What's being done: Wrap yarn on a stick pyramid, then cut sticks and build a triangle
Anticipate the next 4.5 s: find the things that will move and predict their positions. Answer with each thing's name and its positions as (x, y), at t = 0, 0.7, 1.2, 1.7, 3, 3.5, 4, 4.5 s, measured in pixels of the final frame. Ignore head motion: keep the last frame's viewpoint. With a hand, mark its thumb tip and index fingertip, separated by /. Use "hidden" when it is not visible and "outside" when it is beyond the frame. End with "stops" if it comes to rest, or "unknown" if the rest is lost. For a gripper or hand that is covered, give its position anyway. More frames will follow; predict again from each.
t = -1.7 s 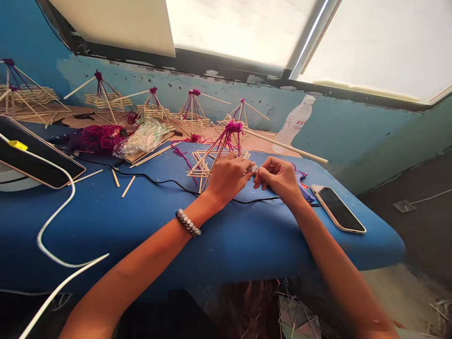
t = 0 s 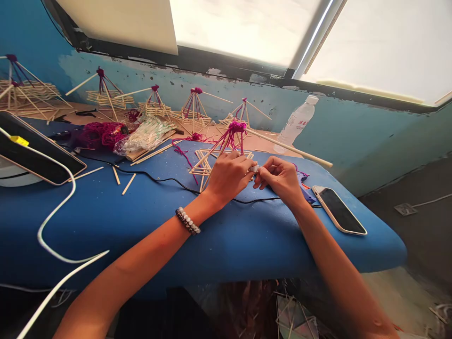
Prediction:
right hand: (251, 168)/(263, 173) (253, 168)/(261, 173) (254, 167)/(263, 170) (252, 173)/(259, 177) (256, 172)/(262, 176) (257, 172)/(261, 177) (260, 171)/(266, 175) (264, 173)/(268, 176)

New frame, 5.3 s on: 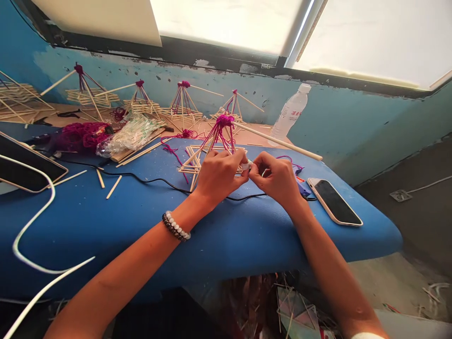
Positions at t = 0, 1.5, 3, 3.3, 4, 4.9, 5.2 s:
right hand: (253, 168)/(257, 173) (252, 167)/(255, 173) (254, 164)/(254, 172) (247, 166)/(255, 171) (245, 167)/(252, 172) (247, 163)/(252, 169) (244, 166)/(254, 171)

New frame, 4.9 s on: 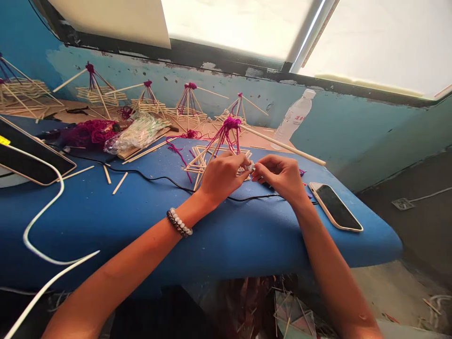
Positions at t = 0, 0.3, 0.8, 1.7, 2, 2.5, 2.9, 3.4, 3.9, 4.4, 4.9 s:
star-based stick pyramid with magenta yarn and long handle: (222, 147) (222, 147) (222, 147) (222, 147) (222, 147) (222, 147) (222, 147) (222, 147) (222, 147) (222, 147) (216, 165)
left hand: (249, 169)/(246, 167) (250, 170)/(247, 169) (250, 171)/(247, 170) (249, 170)/(247, 168) (249, 170)/(248, 169) (248, 170)/(247, 167) (244, 165)/(242, 164) (218, 137)/(227, 136) (172, 124)/(174, 117) (167, 131)/(175, 129) (173, 136)/(181, 137)
right hand: (250, 165)/(255, 171) (247, 168)/(256, 173) (247, 168)/(256, 173) (246, 167)/(255, 171) (246, 167)/(256, 172) (247, 166)/(256, 172) (253, 158)/(252, 165) (251, 167)/(249, 161) (273, 156)/(268, 153) (224, 118)/(244, 123) (221, 129)/(240, 133)

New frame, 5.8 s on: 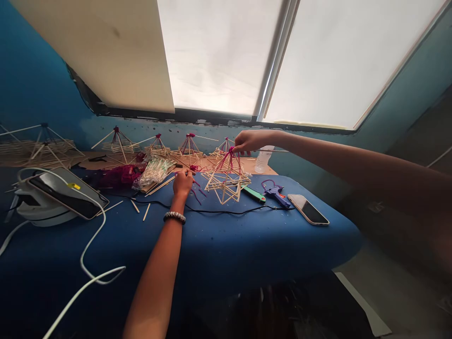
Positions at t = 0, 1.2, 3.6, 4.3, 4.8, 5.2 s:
star-based stick pyramid with magenta yarn and long handle: (228, 177) (259, 155) (224, 171) stops
clear plastic water bottle: (264, 157) (264, 157) hidden (276, 154) stops
right hand: (232, 153)/(241, 155) (266, 132)/(266, 134) unknown

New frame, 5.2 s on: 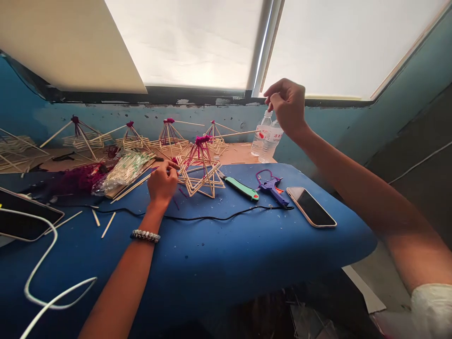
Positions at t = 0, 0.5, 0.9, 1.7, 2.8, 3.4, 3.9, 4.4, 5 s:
star-based stick pyramid with magenta yarn and long handle: (202, 169) (202, 169) (202, 169) (202, 169) (202, 169) (188, 166) (217, 141) (230, 136) (231, 137)
stick pyramid with small magenta yarn knot: (214, 137) (214, 137) (214, 137) (209, 137) (196, 140) (174, 119) stops
right hand: (268, 90)/(259, 88) (180, 138)/(182, 143) (177, 194)/(187, 195) (210, 129)/(215, 127) (199, 131)/(200, 129) (193, 146)/(197, 147) (221, 116)/(230, 121) (236, 119)/(240, 121) (238, 124)/(241, 124)

